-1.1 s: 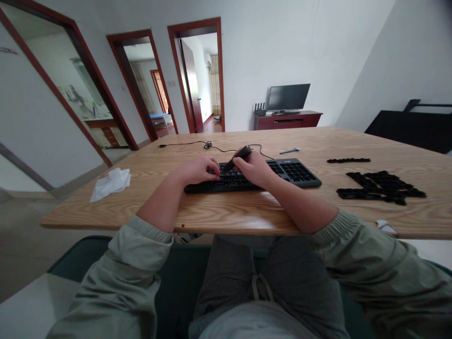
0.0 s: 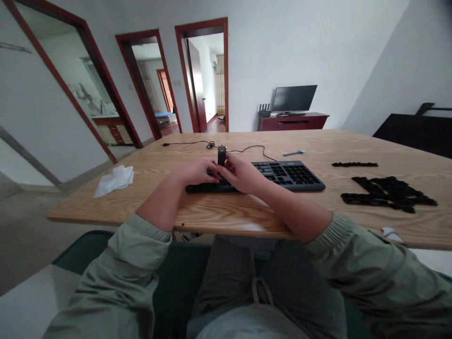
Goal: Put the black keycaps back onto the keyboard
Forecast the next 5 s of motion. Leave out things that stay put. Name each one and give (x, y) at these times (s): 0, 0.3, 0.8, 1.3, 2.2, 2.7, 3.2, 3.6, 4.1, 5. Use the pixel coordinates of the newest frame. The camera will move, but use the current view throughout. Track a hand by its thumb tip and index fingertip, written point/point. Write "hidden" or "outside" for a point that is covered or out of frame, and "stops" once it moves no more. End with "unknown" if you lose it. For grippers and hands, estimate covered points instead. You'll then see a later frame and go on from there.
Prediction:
black stick-shaped keycap tool: (222, 158) (233, 159) (231, 158) (240, 157) (237, 152) (229, 147) (235, 150) (239, 150) (243, 166) (240, 169)
left hand: (217, 181)/(218, 181) (216, 179)/(215, 175) (217, 177)/(214, 170) (217, 180)/(218, 180) (220, 175)/(221, 174) (218, 176)/(219, 177) (218, 179)/(222, 177) (222, 174)/(222, 174) (222, 175)/(221, 172) (217, 167)/(220, 167)
right hand: (218, 170)/(219, 165) (226, 169)/(228, 169) (223, 166)/(225, 165) (231, 167)/(236, 172) (231, 154)/(233, 162) (223, 151)/(226, 159) (229, 152)/(230, 159) (227, 159)/(232, 163) (228, 181)/(229, 176) (227, 178)/(224, 181)

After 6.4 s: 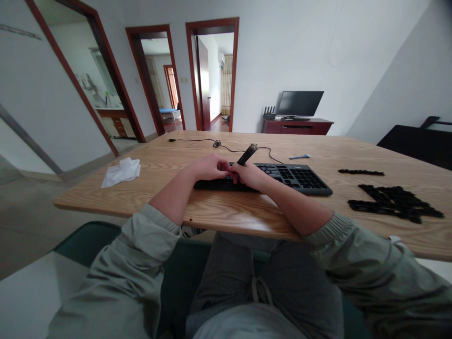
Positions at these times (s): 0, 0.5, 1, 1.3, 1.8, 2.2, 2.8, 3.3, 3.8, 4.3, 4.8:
black stick-shaped keycap tool: (246, 156) (242, 154) (233, 151) (233, 151) (238, 152) (239, 154) (246, 149) (253, 165) (252, 165) (248, 173) (256, 167)
right hand: (229, 168)/(232, 177) (228, 168)/(225, 169) (224, 166)/(222, 170) (224, 165)/(224, 170) (225, 165)/(224, 170) (226, 165)/(225, 171) (230, 159)/(230, 168) (237, 171)/(233, 171) (237, 173)/(233, 174) (231, 177)/(231, 177) (236, 165)/(235, 167)

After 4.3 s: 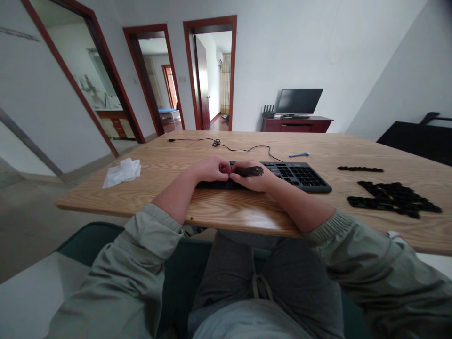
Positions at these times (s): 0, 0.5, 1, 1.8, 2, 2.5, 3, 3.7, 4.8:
black stick-shaped keycap tool: (248, 171) (255, 165) (256, 163) (254, 163) (254, 163) (246, 159) (246, 155) (236, 156) (239, 168)
left hand: (227, 178)/(226, 177) (224, 169)/(223, 168) (224, 168)/(223, 167) (223, 168)/(223, 167) (224, 168)/(223, 167) (223, 168)/(222, 168) (220, 168)/(217, 167) (223, 166)/(216, 167) (225, 177)/(226, 178)
right hand: (231, 176)/(231, 176) (235, 164)/(234, 165) (235, 163)/(233, 165) (236, 165)/(233, 164) (238, 168)/(234, 165) (232, 168)/(227, 167) (230, 164)/(235, 170) (225, 166)/(223, 168) (226, 173)/(227, 175)

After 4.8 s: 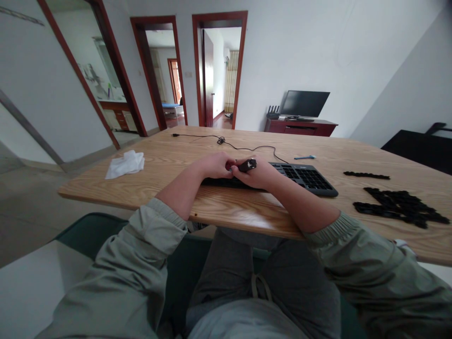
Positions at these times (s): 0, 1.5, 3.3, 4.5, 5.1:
black stick-shaped keycap tool: (245, 167) (240, 173) (241, 146) (242, 144) (260, 146)
left hand: (230, 174)/(231, 176) (228, 178)/(228, 177) (232, 177)/(236, 170) (232, 178)/(233, 173) (230, 165)/(227, 164)
right hand: (232, 171)/(232, 173) (230, 177)/(232, 180) (231, 151)/(234, 158) (232, 142)/(234, 150) (246, 138)/(243, 149)

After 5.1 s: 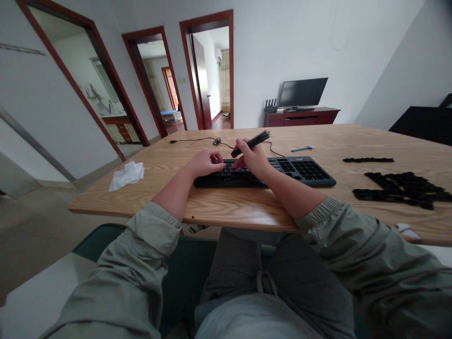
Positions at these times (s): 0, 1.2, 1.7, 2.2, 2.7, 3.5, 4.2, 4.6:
black stick-shaped keycap tool: (251, 144) (245, 151) (241, 152) (236, 157) (229, 153) (225, 150) (207, 136) (205, 136)
black keycap: hidden hidden hidden hidden hidden hidden (242, 168) (278, 165)
left hand: (225, 165)/(222, 165) (236, 171)/(238, 162) (233, 172)/(235, 160) (230, 167)/(234, 162) (227, 165)/(230, 164) (227, 165)/(226, 163) (217, 151)/(212, 147) (213, 149)/(209, 146)
right hand: (235, 137)/(236, 148) (231, 152)/(230, 160) (227, 155)/(229, 163) (233, 167)/(232, 167) (234, 176)/(226, 177) (233, 175)/(225, 176) (237, 171)/(230, 158) (306, 133)/(302, 131)

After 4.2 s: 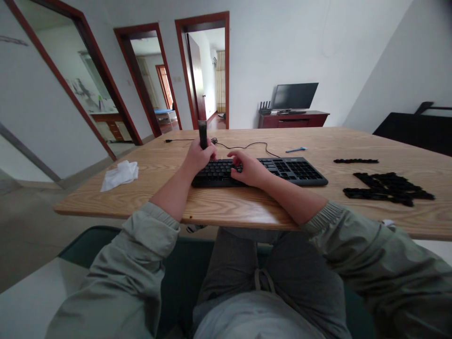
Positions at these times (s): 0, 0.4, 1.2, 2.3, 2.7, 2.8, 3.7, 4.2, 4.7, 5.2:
black stick-shaped keycap tool: (203, 137) (202, 137) (206, 140) (221, 142) (230, 151) (230, 150) (237, 154) (238, 156) stops
black keycap: (239, 169) (272, 166) (322, 162) (333, 159) stops
left hand: (214, 151)/(209, 147) (210, 150)/(206, 146) (211, 154)/(210, 152) (222, 152)/(219, 149) (226, 166)/(226, 164) (224, 168)/(225, 166) (223, 172)/(224, 169) (224, 173)/(225, 169) (224, 174)/(224, 174) (222, 174)/(219, 172)
right hand: (233, 171)/(226, 158) (299, 135)/(295, 133) (324, 160)/(320, 161) (245, 148)/(243, 144) (227, 147)/(231, 156) (229, 146)/(236, 157) (231, 149)/(238, 159) (234, 150)/(240, 157) (238, 158)/(236, 146) (239, 164)/(231, 157)

